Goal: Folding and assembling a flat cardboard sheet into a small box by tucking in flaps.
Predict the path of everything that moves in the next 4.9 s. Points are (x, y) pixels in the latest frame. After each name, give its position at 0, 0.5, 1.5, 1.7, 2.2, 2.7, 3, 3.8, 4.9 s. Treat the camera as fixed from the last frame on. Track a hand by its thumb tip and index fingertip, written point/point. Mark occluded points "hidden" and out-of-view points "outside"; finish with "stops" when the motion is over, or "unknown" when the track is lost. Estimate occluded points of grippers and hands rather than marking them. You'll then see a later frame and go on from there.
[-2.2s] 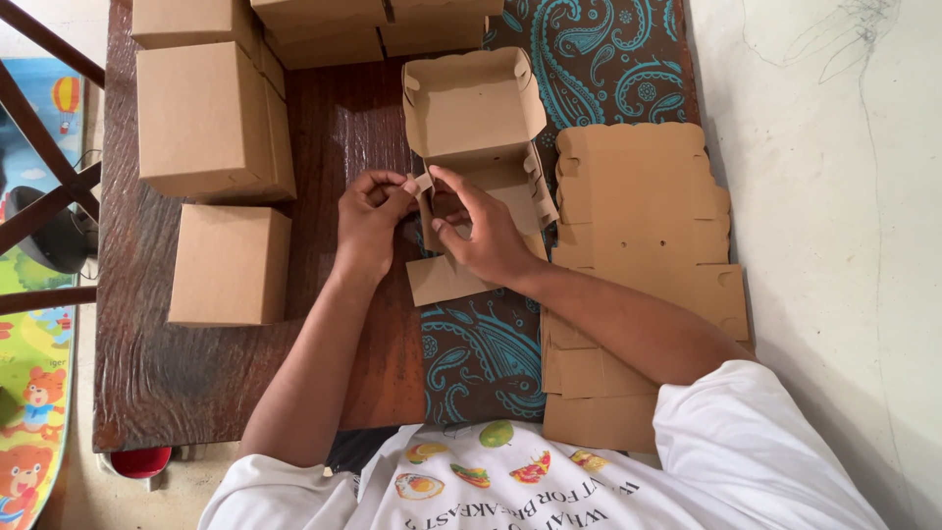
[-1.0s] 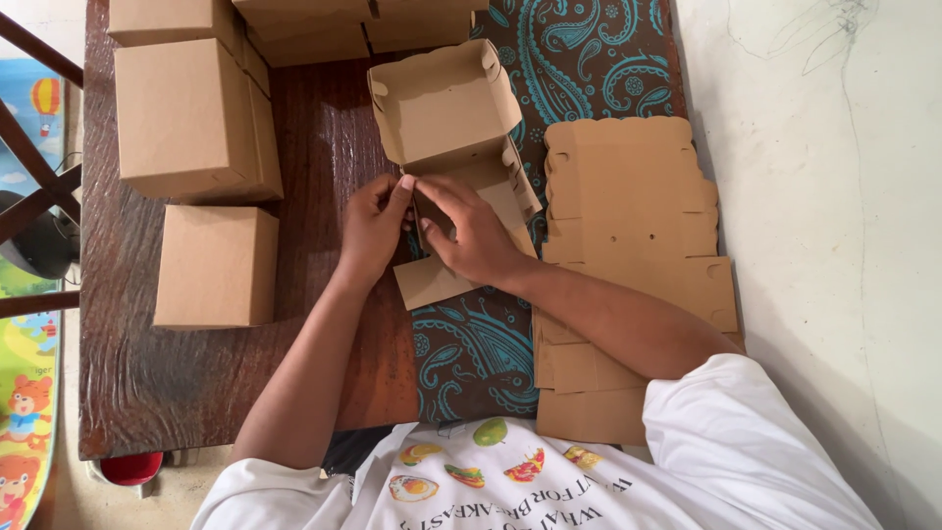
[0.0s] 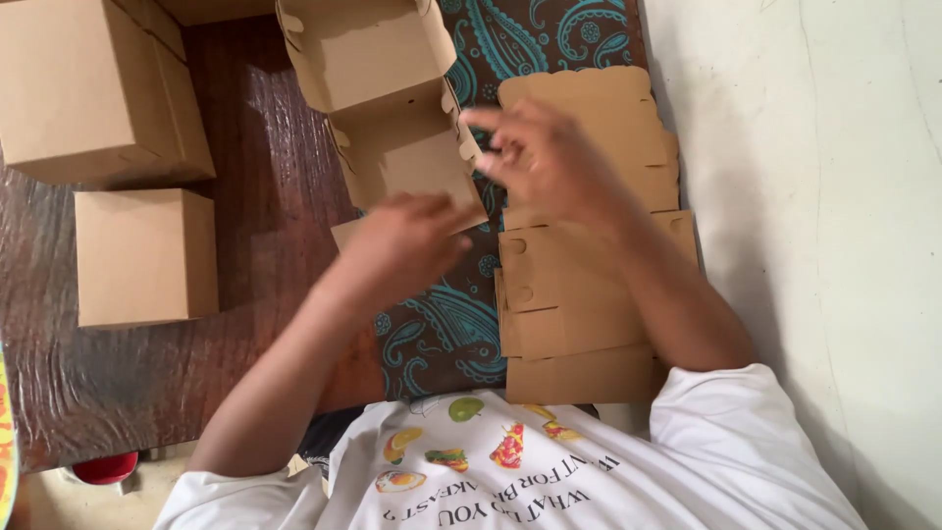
brown cardboard clamshell box: (389, 109) (409, 85) (419, 74) (423, 72) (418, 73) (424, 75) (414, 86) (473, 150) (422, 99)
left hand: (455, 228)/(472, 200) (475, 193)/(475, 173) (473, 160)/(476, 132) (465, 155)/(473, 132) (471, 168)/(474, 146) (406, 152)/(394, 151) (363, 182)/(331, 201) (409, 189)/(397, 215) (387, 178)/(382, 207)
right hand: (490, 147)/(472, 113) (481, 155)/(473, 140) (483, 154)/(482, 122) (493, 147)/(484, 124) (475, 154)/(484, 144) (489, 158)/(502, 167) (494, 161)/(507, 174) (422, 232)/(431, 221) (439, 207)/(455, 217)

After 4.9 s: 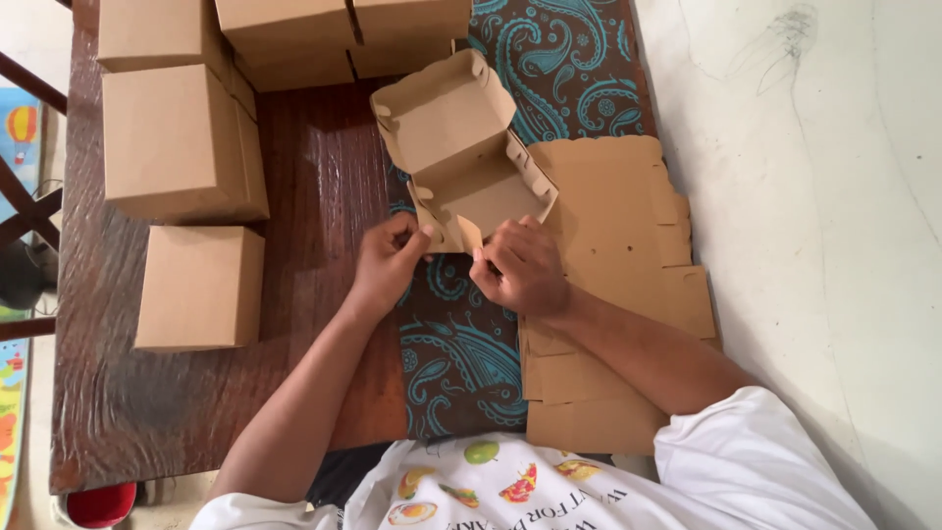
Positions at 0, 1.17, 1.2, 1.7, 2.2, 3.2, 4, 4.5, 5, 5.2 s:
brown cardboard clamshell box: (464, 158) (473, 152) (472, 152) (472, 147) (470, 150) (461, 148) (460, 169) (438, 159) (447, 171) (453, 176)
left hand: (425, 224)/(419, 250) (441, 233)/(429, 231) (441, 234)/(429, 232) (436, 229)/(426, 218) (436, 233)/(426, 221) (453, 240)/(453, 237) (421, 234)/(414, 240) (395, 234)/(387, 233) (394, 233)/(396, 232) (397, 233)/(398, 236)
right hand: (475, 250)/(489, 260) (477, 256)/(462, 246) (477, 255)/(462, 246) (470, 245)/(453, 232) (469, 239)/(452, 231) (459, 239)/(456, 229) (465, 284)/(445, 265) (534, 160)/(548, 124) (521, 166)/(526, 128) (523, 161)/(523, 135)

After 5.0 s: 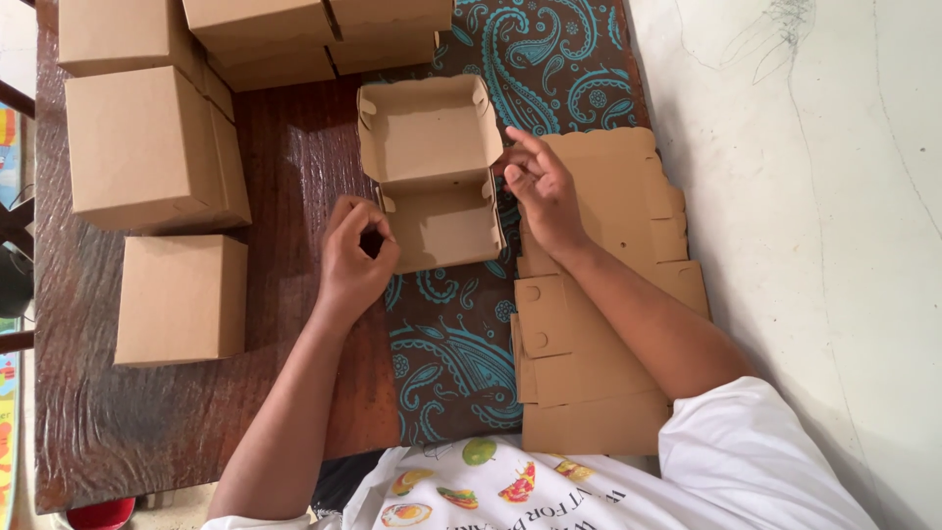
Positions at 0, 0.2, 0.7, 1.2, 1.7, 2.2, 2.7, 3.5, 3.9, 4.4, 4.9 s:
brown cardboard clamshell box: (433, 175) (439, 180) (440, 183) (447, 185) (449, 203) (446, 198) (439, 198) (436, 189) stops
left hand: (380, 240)/(382, 240) (384, 241)/(384, 244) (392, 243)/(393, 246) (403, 223)/(388, 214) (390, 223)/(364, 175) (406, 245)/(383, 179) (413, 253)/(388, 195) (390, 239)/(385, 190) (390, 240)/(387, 191) (405, 234)/(391, 192) (394, 224)/(386, 193)
right hand: (510, 168)/(513, 128) (511, 162)/(511, 135) (510, 165)/(506, 145) (510, 179)/(512, 132) (509, 178)/(498, 145) (493, 202)/(492, 153) (489, 225)/(480, 181) (496, 214)/(483, 181) (492, 218)/(483, 184) (486, 216)/(481, 188) (489, 208)/(482, 192)

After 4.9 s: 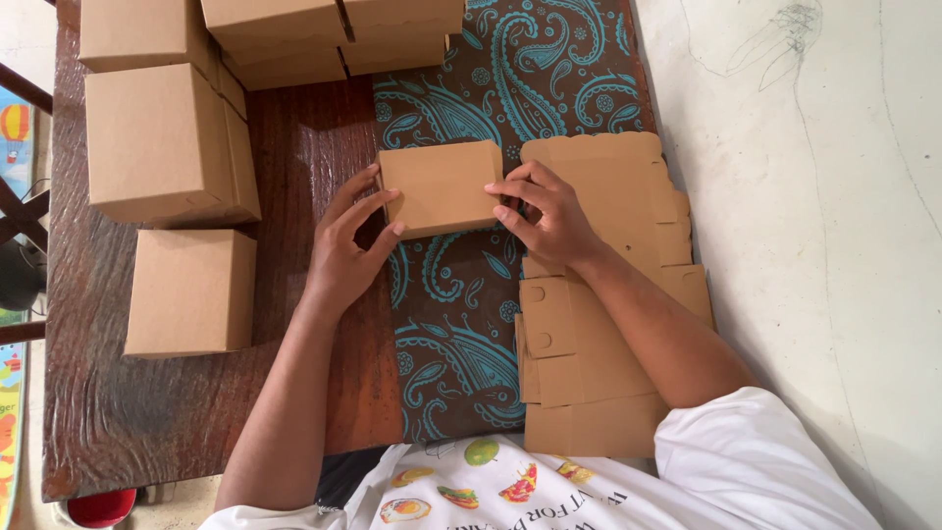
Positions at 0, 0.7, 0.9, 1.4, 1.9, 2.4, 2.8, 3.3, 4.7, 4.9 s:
brown cardboard clamshell box: (440, 188) (439, 188) (438, 188) (438, 188) (437, 188) (437, 187) (439, 189) (442, 199) (427, 175) (425, 186)
left hand: (400, 222)/(393, 191) (399, 221)/(392, 184) (400, 223)/(393, 185) (422, 235)/(376, 173) (415, 225)/(376, 168) (423, 227)/(389, 171) (430, 232)/(386, 171) (413, 239)/(363, 162) (380, 217)/(363, 190) (384, 216)/(362, 203)
right hand: (494, 207)/(487, 192) (493, 208)/(487, 191) (493, 207)/(487, 182) (477, 219)/(490, 154) (476, 214)/(490, 152) (471, 216)/(484, 154) (472, 217)/(484, 154) (493, 222)/(518, 136) (478, 230)/(464, 197) (483, 212)/(479, 198)

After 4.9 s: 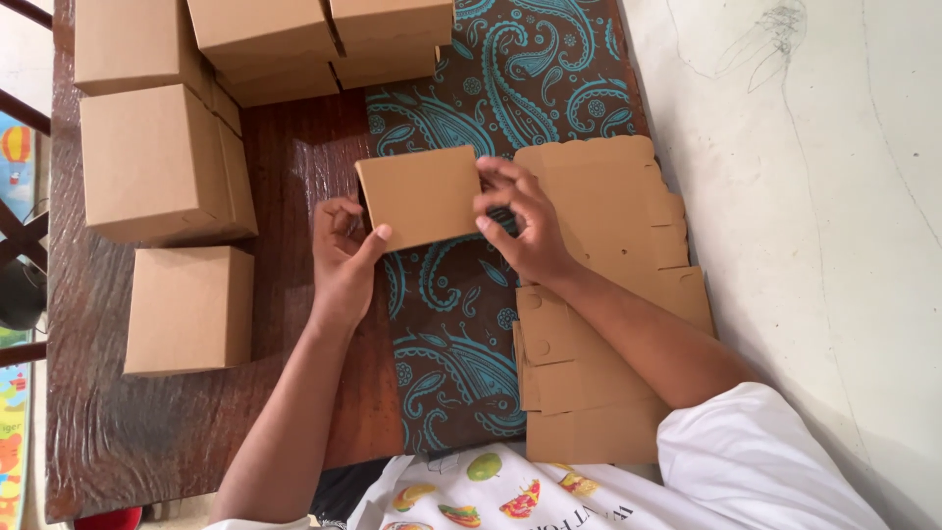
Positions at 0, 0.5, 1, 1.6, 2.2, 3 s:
brown cardboard clamshell box: (419, 197) (433, 208) (447, 206) (157, 303) (171, 303) (186, 286)
left hand: (380, 228)/(358, 215) (401, 252)/(364, 181) (423, 262)/(392, 194) (175, 376)/(174, 368) (194, 374)/(192, 358) (232, 348)/(195, 325)
right hand: (478, 222)/(474, 207) (490, 213)/(490, 149) (494, 215)/(493, 152) (492, 209)/(484, 155) (496, 211)/(487, 161) (498, 211)/(491, 160)

